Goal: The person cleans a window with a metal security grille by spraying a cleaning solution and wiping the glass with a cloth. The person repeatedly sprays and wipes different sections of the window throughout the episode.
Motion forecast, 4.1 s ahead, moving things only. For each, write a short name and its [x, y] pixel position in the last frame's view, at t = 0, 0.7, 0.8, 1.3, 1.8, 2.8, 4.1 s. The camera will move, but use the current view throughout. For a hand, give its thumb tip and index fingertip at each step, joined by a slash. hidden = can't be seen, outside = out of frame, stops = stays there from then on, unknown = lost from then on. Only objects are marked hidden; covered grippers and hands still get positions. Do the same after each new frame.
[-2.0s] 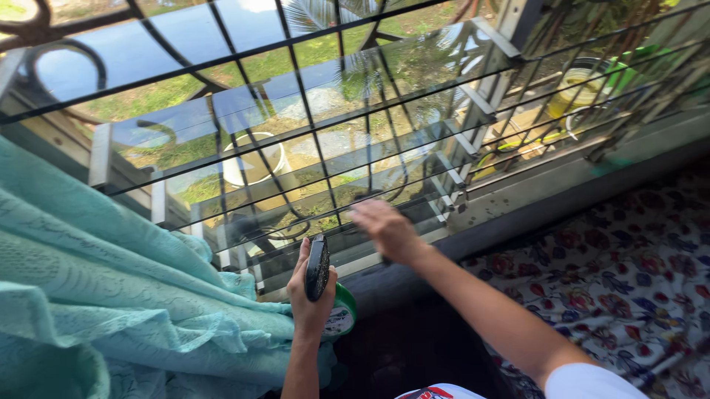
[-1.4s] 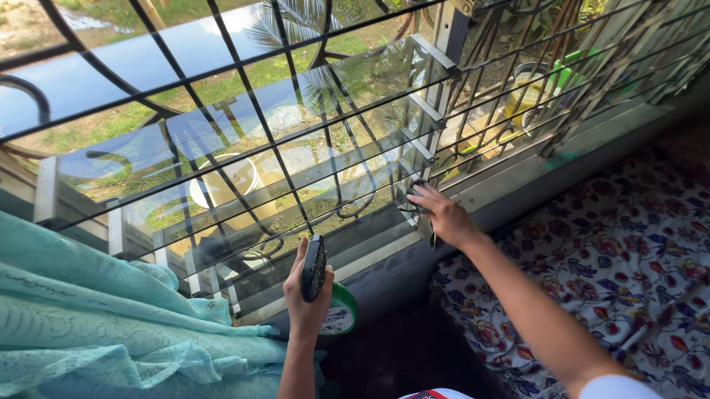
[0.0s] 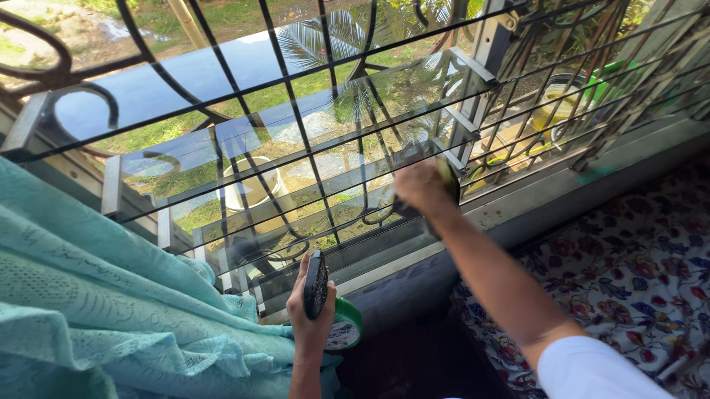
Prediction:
green spray bottle with black trigger head: [330, 306] [331, 294] [330, 296] [325, 292] [311, 303] [366, 301] [473, 283]
dark grey and yellow cleaning cloth: [435, 181] [429, 191] [429, 193] [436, 190] [438, 198] [499, 258] [504, 309]
left hand: [330, 285]/[325, 273] [333, 273]/[329, 259] [333, 273]/[328, 259] [326, 272]/[322, 262] [314, 283]/[308, 271] [377, 273]/[375, 265] [501, 267]/[493, 263]
right hand: [395, 180]/[397, 178] [423, 173]/[424, 171] [421, 173]/[424, 174] [425, 170]/[425, 168] [371, 191]/[379, 201] [508, 202]/[502, 194] [520, 288]/[529, 230]

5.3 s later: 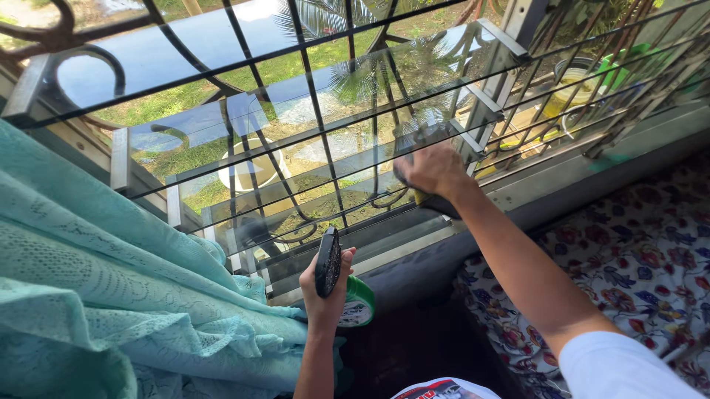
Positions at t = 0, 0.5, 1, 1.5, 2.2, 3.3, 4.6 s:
green spray bottle with black trigger head: [341, 284] [330, 276] [313, 272] [310, 273] [276, 304] [241, 319] [245, 318]
dark grey and yellow cleaning cloth: [428, 168] [349, 201] [430, 166] [448, 167] [274, 197] [248, 236] [421, 196]
left hand: [349, 253]/[347, 250] [338, 248]/[330, 256] [325, 247]/[311, 248] [318, 245]/[308, 251] [279, 278]/[250, 261] [238, 289]/[193, 272] [243, 288]/[177, 283]
right hand: [409, 154]/[419, 148] [342, 190]/[341, 190] [411, 159]/[414, 159] [438, 146]/[438, 146] [261, 204]/[263, 185] [260, 245]/[228, 248] [406, 173]/[395, 163]

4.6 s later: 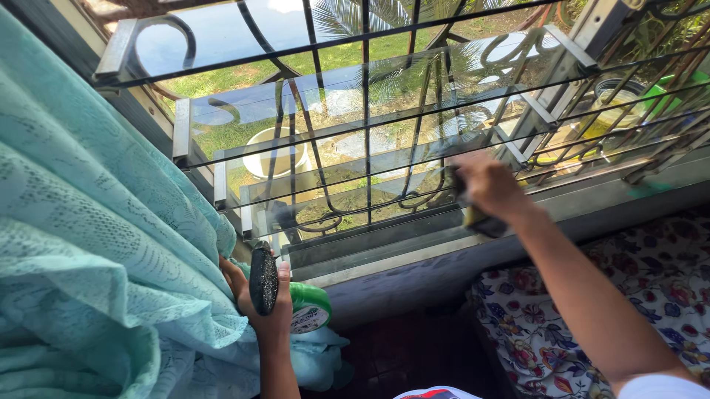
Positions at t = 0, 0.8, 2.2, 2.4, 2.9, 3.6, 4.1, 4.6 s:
green spray bottle with black trigger head: [283, 296] [284, 297] [363, 278] [365, 280] [366, 277] [364, 283] [338, 312] [352, 311]
dark grey and yellow cleaning cloth: [472, 197] [316, 207] [469, 164] [413, 188] [483, 177] [465, 169] [318, 195] [403, 183]
left hand: [284, 265]/[220, 250] [287, 268]/[280, 261] [370, 256]/[361, 244] [373, 256]/[364, 240] [371, 253]/[362, 242] [371, 257]/[363, 244] [344, 290]/[333, 276] [357, 286]/[349, 285]
right hand: [459, 172]/[449, 159] [262, 201]/[241, 187] [465, 154]/[467, 145] [407, 184]/[409, 188] [472, 153]/[474, 151] [456, 159]/[459, 165] [312, 201]/[310, 197] [409, 187]/[383, 179]

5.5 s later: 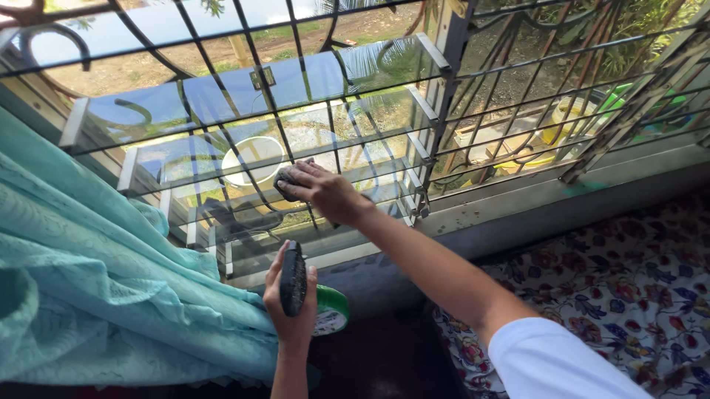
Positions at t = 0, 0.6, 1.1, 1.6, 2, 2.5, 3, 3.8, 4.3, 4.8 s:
green spray bottle with black trigger head: [307, 296] [285, 269] [269, 236] [283, 239] [284, 235] [289, 230] [292, 231] [291, 236] [292, 237] [281, 250]
dark grey and yellow cleaning cloth: [294, 187] [407, 180] [413, 141] [380, 160] [440, 138] [460, 168] [434, 123] [420, 122] [331, 159] [422, 137]
left hand: [312, 271]/[300, 259] [287, 239]/[277, 233] [278, 209]/[274, 193] [290, 215]/[285, 204] [292, 214]/[287, 195] [297, 207]/[293, 193] [298, 210]/[294, 193] [298, 212]/[294, 194] [299, 213]/[293, 195] [288, 226]/[279, 209]
right hand: [311, 188]/[282, 181] [408, 173]/[389, 155] [407, 118]/[403, 101] [357, 131]/[341, 114] [416, 106]/[418, 108] [444, 122]/[434, 102] [425, 99]/[426, 99] [410, 107]/[409, 105] [307, 139]/[294, 129] [407, 114]/[410, 112]

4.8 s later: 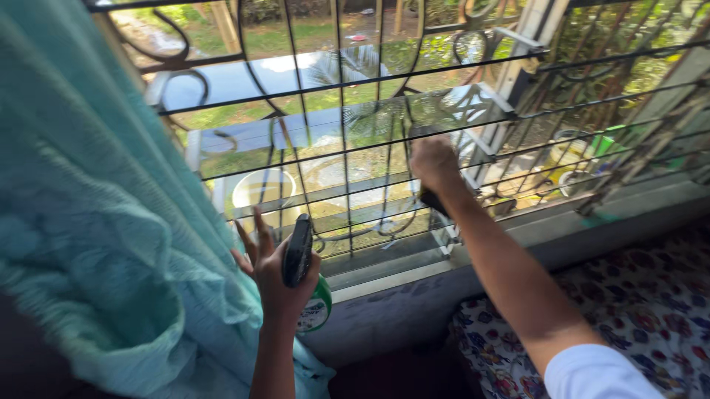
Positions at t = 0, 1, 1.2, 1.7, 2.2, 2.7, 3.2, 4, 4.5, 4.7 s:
green spray bottle with black trigger head: [304, 279] [216, 322] [221, 318] [220, 317] [222, 316] [232, 307] [239, 289] [263, 306] [273, 297] [268, 297]
dark grey and yellow cleaning cloth: [429, 175] [308, 212] [362, 196] [234, 228] [304, 221] [272, 226] [269, 202] [300, 217] [436, 185] [401, 188]
left hand: [311, 256]/[303, 239] [220, 293]/[192, 265] [225, 292]/[219, 277] [226, 291]/[218, 279] [227, 288]/[220, 279] [241, 275]/[235, 262] [248, 256]/[244, 243] [275, 281]/[267, 270] [280, 271]/[277, 261] [273, 269]/[268, 257]
right hand: [416, 154]/[419, 152] [292, 210]/[269, 199] [351, 194]/[325, 179] [226, 221]/[187, 218] [277, 208]/[248, 209] [240, 203]/[200, 205] [241, 180]/[210, 173] [264, 179]/[246, 170] [411, 145]/[408, 139] [388, 157]/[397, 150]

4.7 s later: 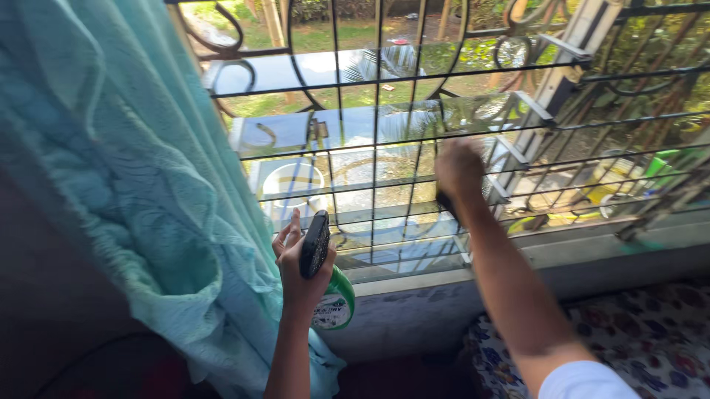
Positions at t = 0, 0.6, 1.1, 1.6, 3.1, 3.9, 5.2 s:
green spray bottle with black trigger head: [323, 274] [313, 274] [355, 266] [343, 273] [383, 253] [361, 227] [368, 219]
dark grey and yellow cleaning cloth: [448, 190] [313, 194] [495, 185] [369, 202] [549, 253] [424, 173] [506, 140]
left hand: [329, 249]/[325, 237] [320, 246]/[308, 227] [363, 240]/[357, 227] [353, 248]/[344, 227] [397, 225]/[393, 213] [374, 205]/[371, 190] [383, 200]/[379, 190]
right hand: [438, 158]/[448, 153] [305, 197]/[282, 184] [480, 184]/[462, 162] [354, 197]/[339, 183] [545, 203]/[539, 192] [388, 132]/[377, 118] [486, 102]/[479, 92]

